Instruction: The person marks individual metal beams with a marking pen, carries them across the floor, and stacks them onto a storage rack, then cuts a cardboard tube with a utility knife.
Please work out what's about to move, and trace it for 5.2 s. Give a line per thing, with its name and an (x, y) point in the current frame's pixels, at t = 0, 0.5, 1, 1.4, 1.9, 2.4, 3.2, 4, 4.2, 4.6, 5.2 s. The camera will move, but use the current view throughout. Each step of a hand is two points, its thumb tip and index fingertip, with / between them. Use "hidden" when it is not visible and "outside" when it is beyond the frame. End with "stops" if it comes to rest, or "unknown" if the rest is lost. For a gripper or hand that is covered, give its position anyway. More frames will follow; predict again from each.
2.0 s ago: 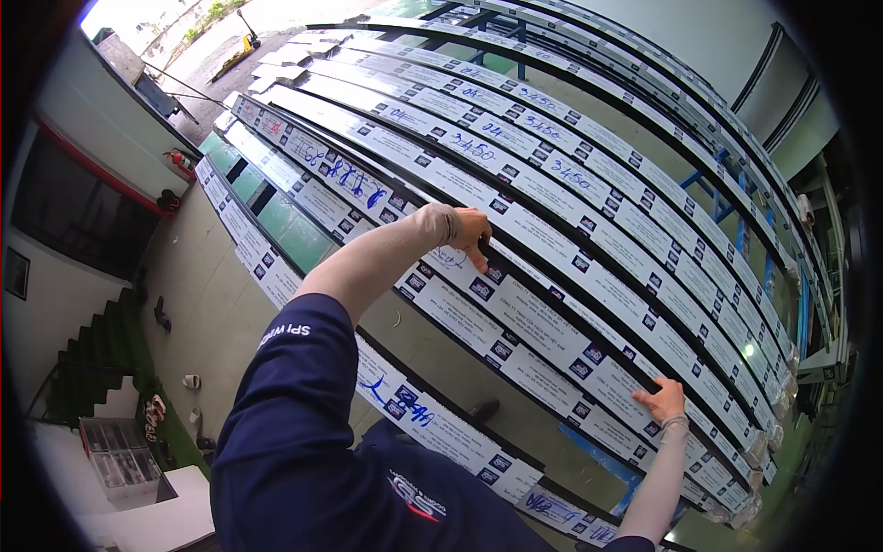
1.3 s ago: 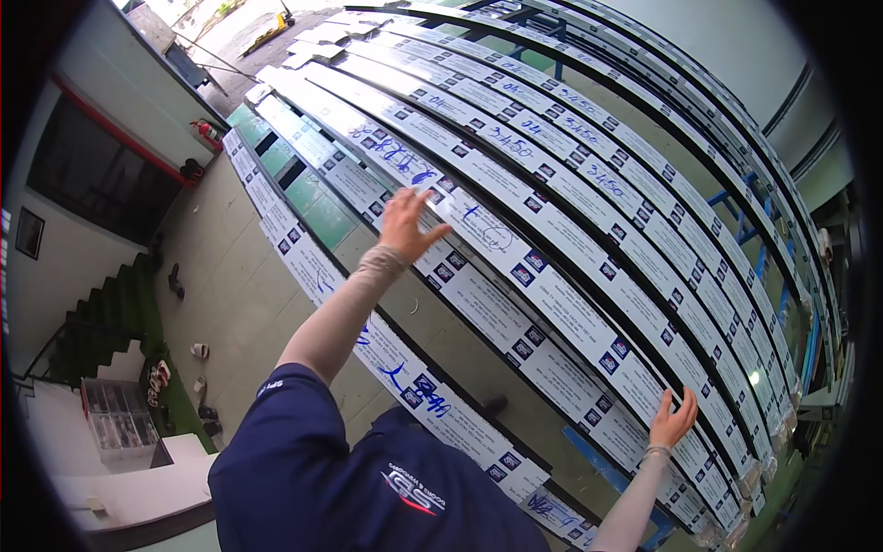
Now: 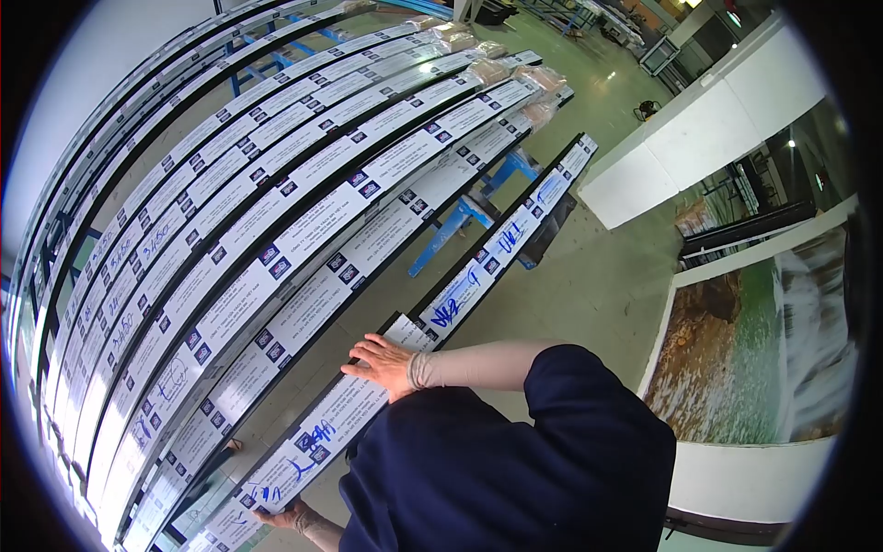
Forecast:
short metal beam with white printed film: (301, 458) (288, 469) (283, 458) (265, 470) (279, 455) (272, 438) (260, 385) (262, 352) (262, 330) stops
left hand: (252, 508)/(249, 492) (255, 508)/(248, 505) (248, 504)/(249, 510) (247, 502)/(255, 513) (237, 518)/(240, 514) (212, 522)/(216, 508) (192, 454)/(197, 442) (212, 444)/(221, 433) (315, 433)/(309, 422) (518, 400)/(511, 384) (613, 283)/(601, 273)
right hand: (391, 403)/(344, 368) (461, 290)/(464, 282) (448, 275)/(451, 276) (337, 444)/(292, 399) (316, 456)/(270, 436) (315, 450)/(261, 421) (296, 370)/(261, 349) (344, 386)/(348, 357) (448, 414)/(461, 400) (525, 413)/(513, 425) (611, 336)/(604, 343)

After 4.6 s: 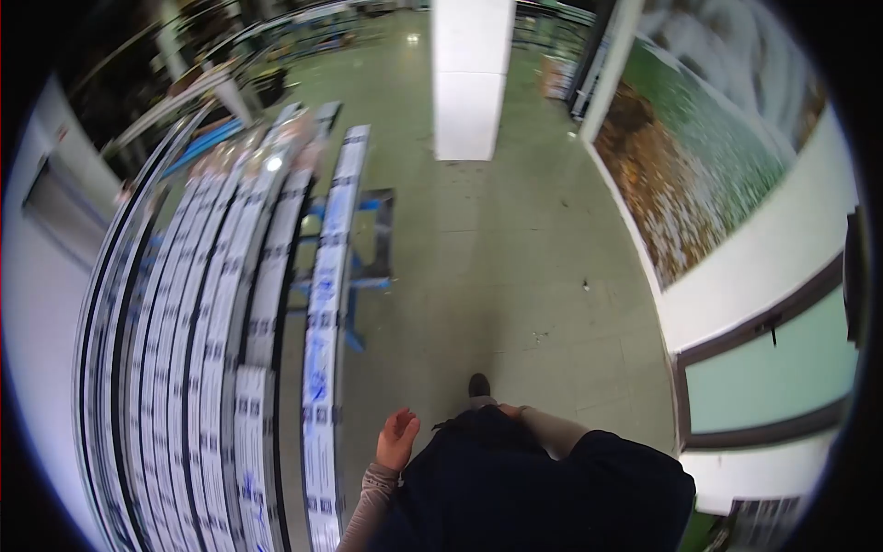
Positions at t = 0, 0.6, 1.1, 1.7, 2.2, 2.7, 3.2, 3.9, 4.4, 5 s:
left hand: (416, 421)/(407, 409) (454, 230)/(441, 230) (370, 124)/(354, 124) (360, 115)/(354, 120) (340, 35)/(340, 37) (304, 56)/(306, 57) (265, 53)/(266, 55) (239, 77)/(239, 79) (218, 82)/(218, 85) (235, 70)/(235, 71)
right hand: (485, 403)/(492, 417) (521, 261)/(523, 271) (502, 201)/(505, 207) (415, 80)/(420, 84) (397, 89)/(401, 93) (338, 54)/(343, 56) (288, 48)/(290, 51) (253, 56)/(252, 59) (215, 59)/(214, 59) (197, 72)/(196, 73)

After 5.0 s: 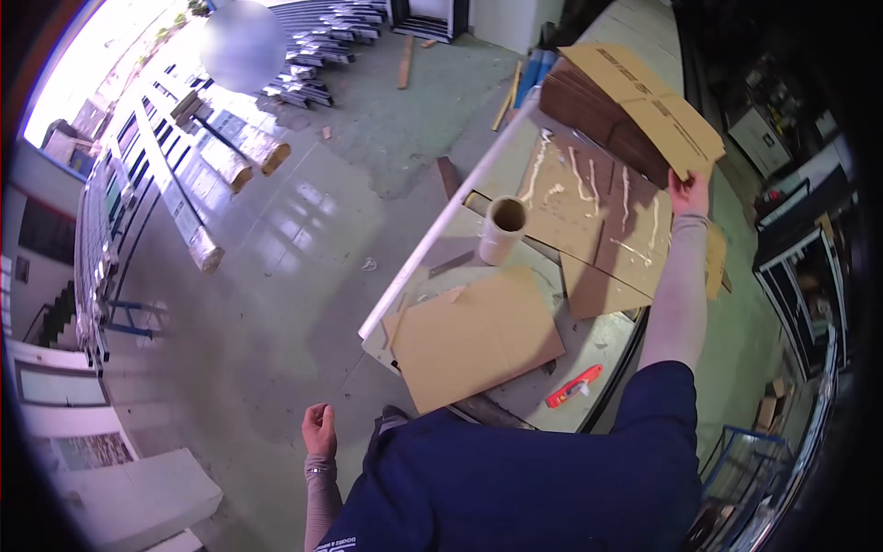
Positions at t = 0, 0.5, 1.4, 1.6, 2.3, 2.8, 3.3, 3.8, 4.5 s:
cardboard tube with plastic film: (502, 230) (501, 225) (310, 396) (291, 415) (330, 403) (413, 376) (394, 385) (376, 406) (375, 408)
utility knife blade: (453, 262) (453, 262) (453, 262) (446, 261) (489, 245) (522, 368) (407, 377) (413, 385) (385, 384)
printed flat cardboard sheet: (648, 105) (650, 112) (659, 137) stops
left hand: (329, 408)/(328, 406) (521, 252)/(481, 200) (250, 385)/(294, 377) (225, 411)/(271, 393) (265, 392)/(323, 378) (416, 385)/(419, 344) (401, 425)/(385, 373) (382, 446)/(359, 399) (362, 440)/(360, 387)
right hand: (691, 167)/(689, 164) (679, 160)/(668, 158) (435, 280)/(419, 257) (440, 275)/(418, 252) (489, 241)/(492, 236) (511, 407)/(510, 400) (423, 417)/(414, 417) (418, 424)/(412, 425) (402, 428)/(392, 426)

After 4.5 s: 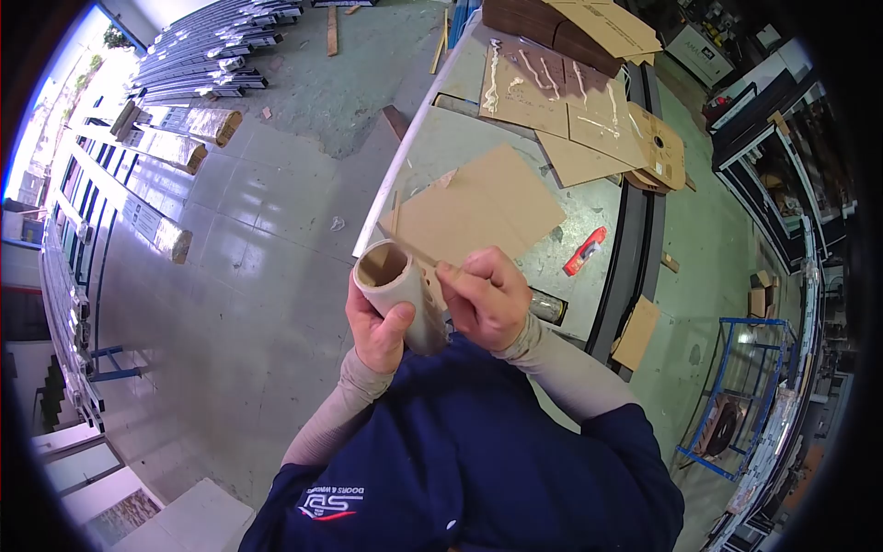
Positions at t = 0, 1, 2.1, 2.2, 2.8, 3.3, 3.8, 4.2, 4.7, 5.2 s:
cardboard tube with plastic film: (400, 294) (397, 289) (396, 304) (392, 297) (396, 301) (393, 299) (394, 307) (384, 302) (392, 302) (384, 307)
utility knife blade: (410, 251) (389, 254) (427, 223) (407, 243) (380, 263) (381, 278) (381, 262) (431, 233) (381, 263) (428, 241)
left hand: (406, 304)/(385, 254) (379, 290)/(381, 241) (404, 314)/(386, 259) (397, 306)/(381, 255) (394, 302)/(383, 253) (387, 309)/(378, 255) (376, 310)/(373, 253) (351, 312)/(377, 251) (405, 318)/(379, 253) (385, 319)/(369, 257)
right hand: (447, 278)/(440, 266) (432, 283)/(420, 269) (448, 254)/(440, 236) (442, 280)/(433, 259) (431, 290)/(412, 274) (428, 307)/(417, 296) (426, 296)/(412, 285) (456, 267)/(453, 252) (426, 297)/(415, 285) (452, 269)/(449, 259)

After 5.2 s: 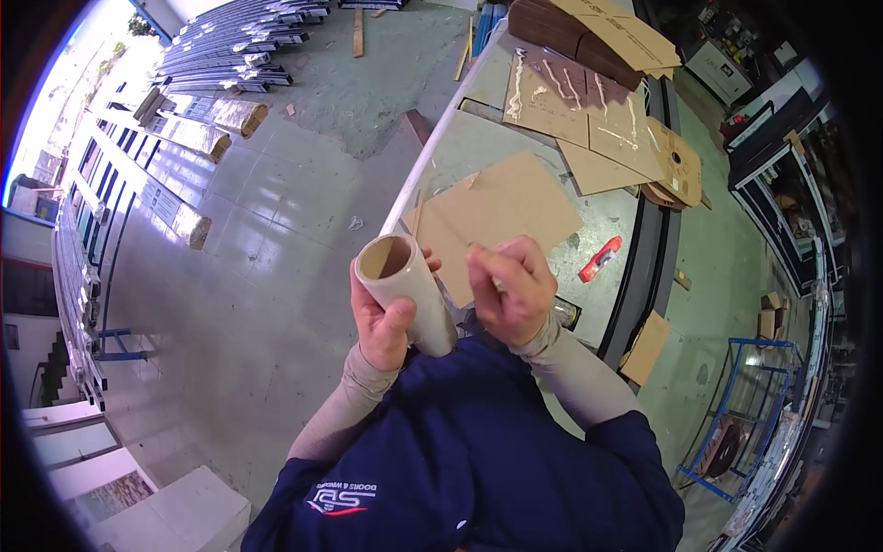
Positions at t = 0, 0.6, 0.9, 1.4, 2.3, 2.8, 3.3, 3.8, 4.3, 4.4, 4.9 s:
cardboard tube with plastic film: (407, 293) (400, 293) (392, 293) (402, 288) (399, 288) (395, 288) (394, 290) (396, 309) (398, 293) (398, 294) (387, 300)
utility knife blade: (454, 232) (394, 257) (455, 223) (394, 247) (419, 244) (388, 249) (389, 255) (437, 216) (378, 260) (377, 259) (446, 213)
left hand: (409, 303)/(395, 244) (389, 295)/(383, 246) (391, 320)/(388, 251) (411, 303)/(383, 240) (402, 299)/(389, 239) (382, 291)/(389, 245) (383, 302)/(381, 242) (380, 336)/(400, 258) (389, 298)/(390, 238) (389, 293)/(386, 237) (357, 303)/(395, 256)
right hand: (475, 261)/(473, 250) (442, 285)/(427, 267) (470, 251)/(467, 233) (440, 283)/(428, 268) (451, 275)/(445, 259) (434, 277)/(418, 257) (434, 282)/(421, 268) (452, 253)/(445, 236) (437, 312)/(413, 279) (435, 308)/(409, 275) (464, 235)/(458, 220)

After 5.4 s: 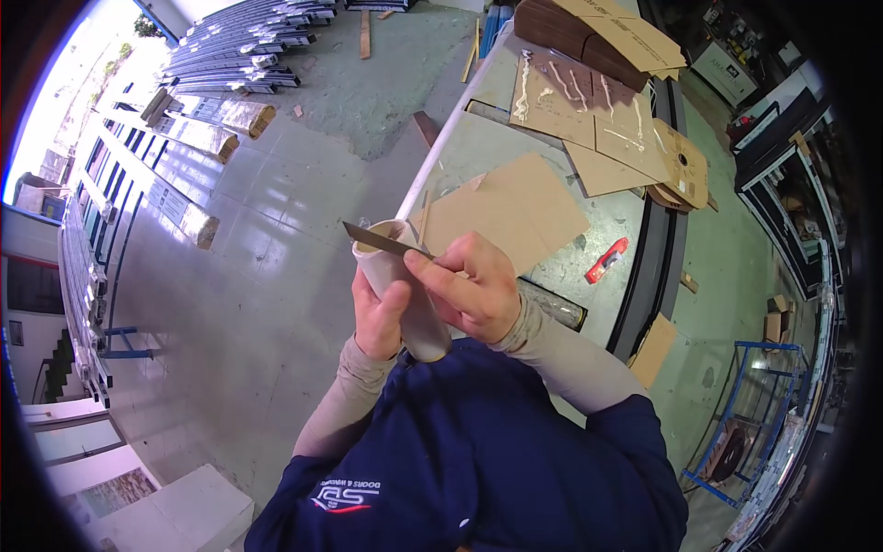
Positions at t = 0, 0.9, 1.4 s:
utility knife blade: (381, 241) (390, 245) (398, 232)
left hand: (396, 279)/(395, 232) (395, 277)/(393, 228) (411, 269)/(388, 233)
right hand: (434, 293)/(411, 257) (442, 295)/(422, 263) (445, 265)/(425, 241)

